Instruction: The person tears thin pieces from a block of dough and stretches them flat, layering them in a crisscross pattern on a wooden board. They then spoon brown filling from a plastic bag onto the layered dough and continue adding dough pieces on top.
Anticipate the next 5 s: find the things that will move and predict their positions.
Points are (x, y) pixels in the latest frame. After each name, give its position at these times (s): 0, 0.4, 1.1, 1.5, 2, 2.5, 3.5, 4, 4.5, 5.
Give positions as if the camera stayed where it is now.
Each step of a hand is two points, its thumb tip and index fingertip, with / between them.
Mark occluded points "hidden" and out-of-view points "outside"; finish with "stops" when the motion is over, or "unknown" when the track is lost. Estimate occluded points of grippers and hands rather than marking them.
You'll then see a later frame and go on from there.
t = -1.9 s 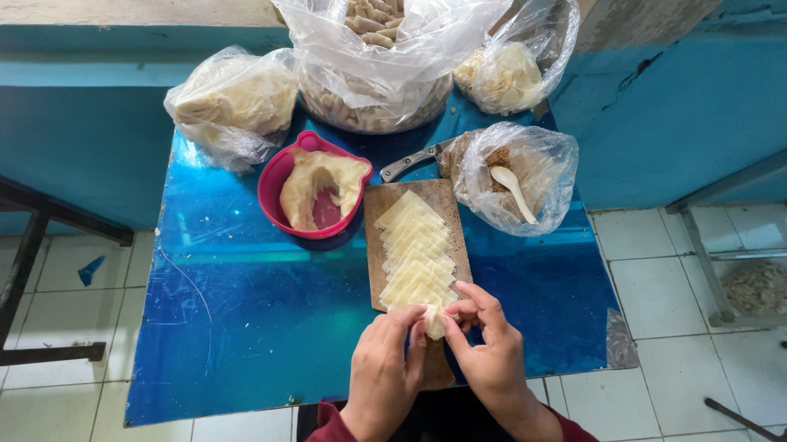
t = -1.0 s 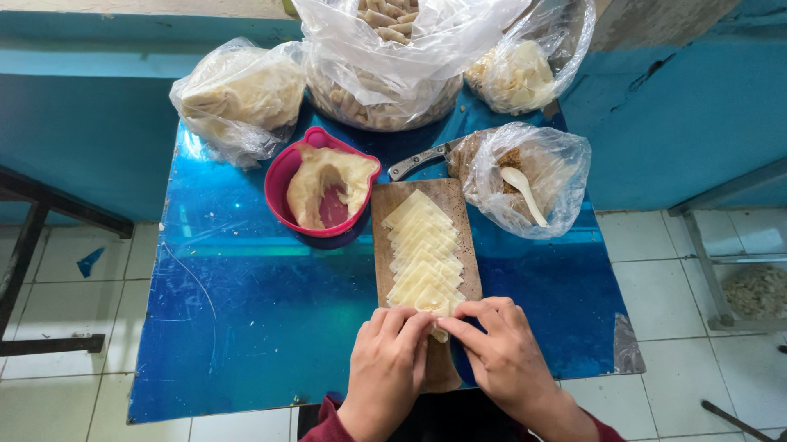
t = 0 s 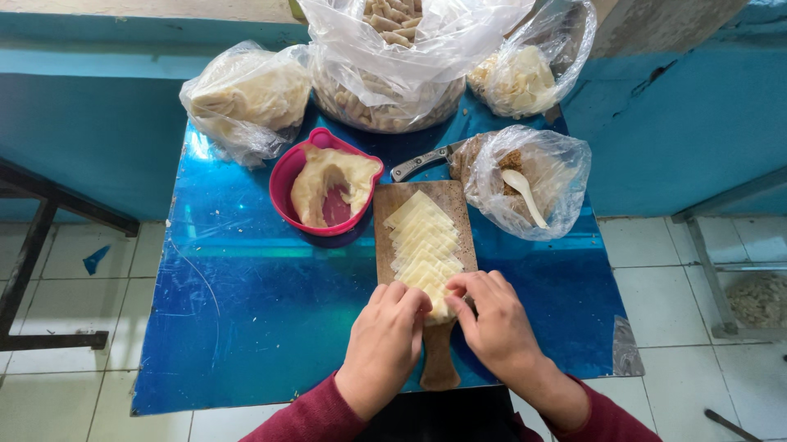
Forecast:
white plastic spoon: (524, 193) (524, 193) (524, 193) (524, 193) (524, 193) (524, 193) (524, 193) (524, 193) (524, 189) (540, 168)
thin dough wrapper: (438, 309) (434, 312) (434, 302) (434, 299) (436, 297) (434, 295) (428, 280) (449, 268) hidden hidden
left hand: (421, 315)/(424, 308) (422, 321)/(426, 311) (413, 306)/(420, 301) (414, 316)/(421, 309) (413, 303)/(421, 302) (413, 306)/(421, 300) (415, 300)/(422, 267) (439, 285)/(447, 257) outside (421, 250)/(415, 232)
right hand: (449, 300)/(452, 289) (443, 322)/(439, 307) (447, 305)/(442, 298) (451, 312)/(439, 300) (447, 305)/(444, 298) (445, 301)/(443, 297) (441, 294)/(434, 271) (459, 272)/(456, 256) (532, 222)/(530, 197) (527, 172)/(527, 161)

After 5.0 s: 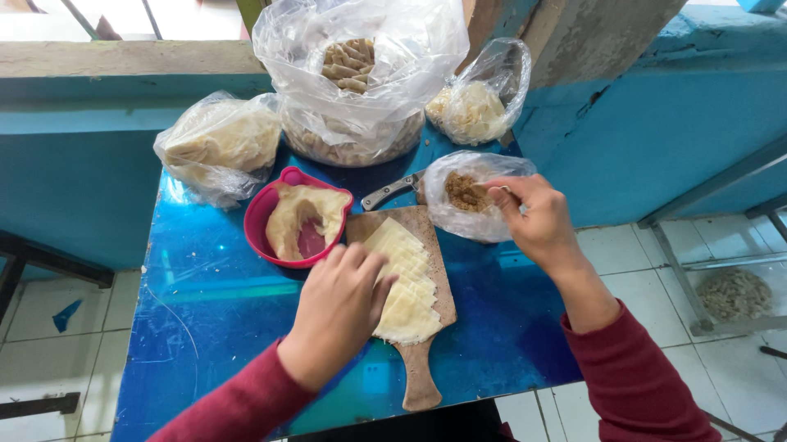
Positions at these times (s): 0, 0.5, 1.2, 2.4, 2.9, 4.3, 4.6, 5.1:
white plastic spoon: (496, 190) (493, 203) (498, 189) (429, 323) (432, 321) (486, 220) stops
left hand: (393, 275)/(386, 259) (412, 295)/(398, 288) (388, 326)/(373, 319) (391, 328)/(381, 323) (390, 326)/(381, 324) (406, 335)/(406, 320) (401, 341)/(407, 325) (400, 339)/(405, 321)
right hand: (486, 195)/(485, 184) (499, 218)/(495, 210) (521, 185)/(508, 183) (462, 354)/(446, 340) (471, 346)/(452, 333) (433, 332)/(434, 319) (430, 341)/(424, 324) (430, 330)/(428, 322)

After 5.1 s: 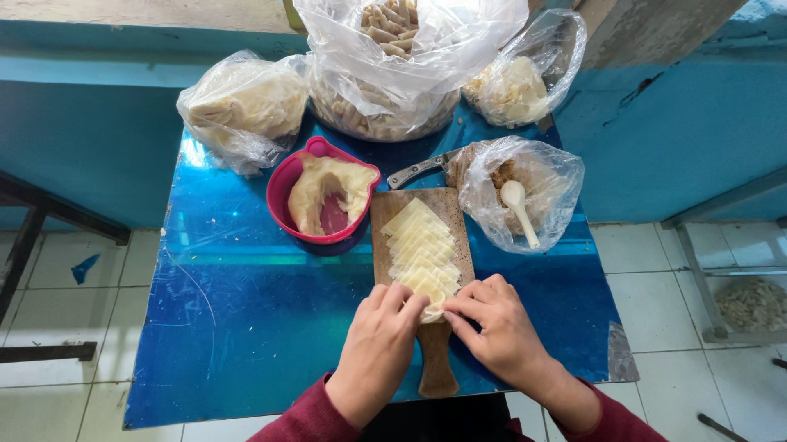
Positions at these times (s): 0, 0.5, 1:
left hand: (418, 323)/(424, 306) (420, 314)/(418, 309) (423, 304)/(419, 298)

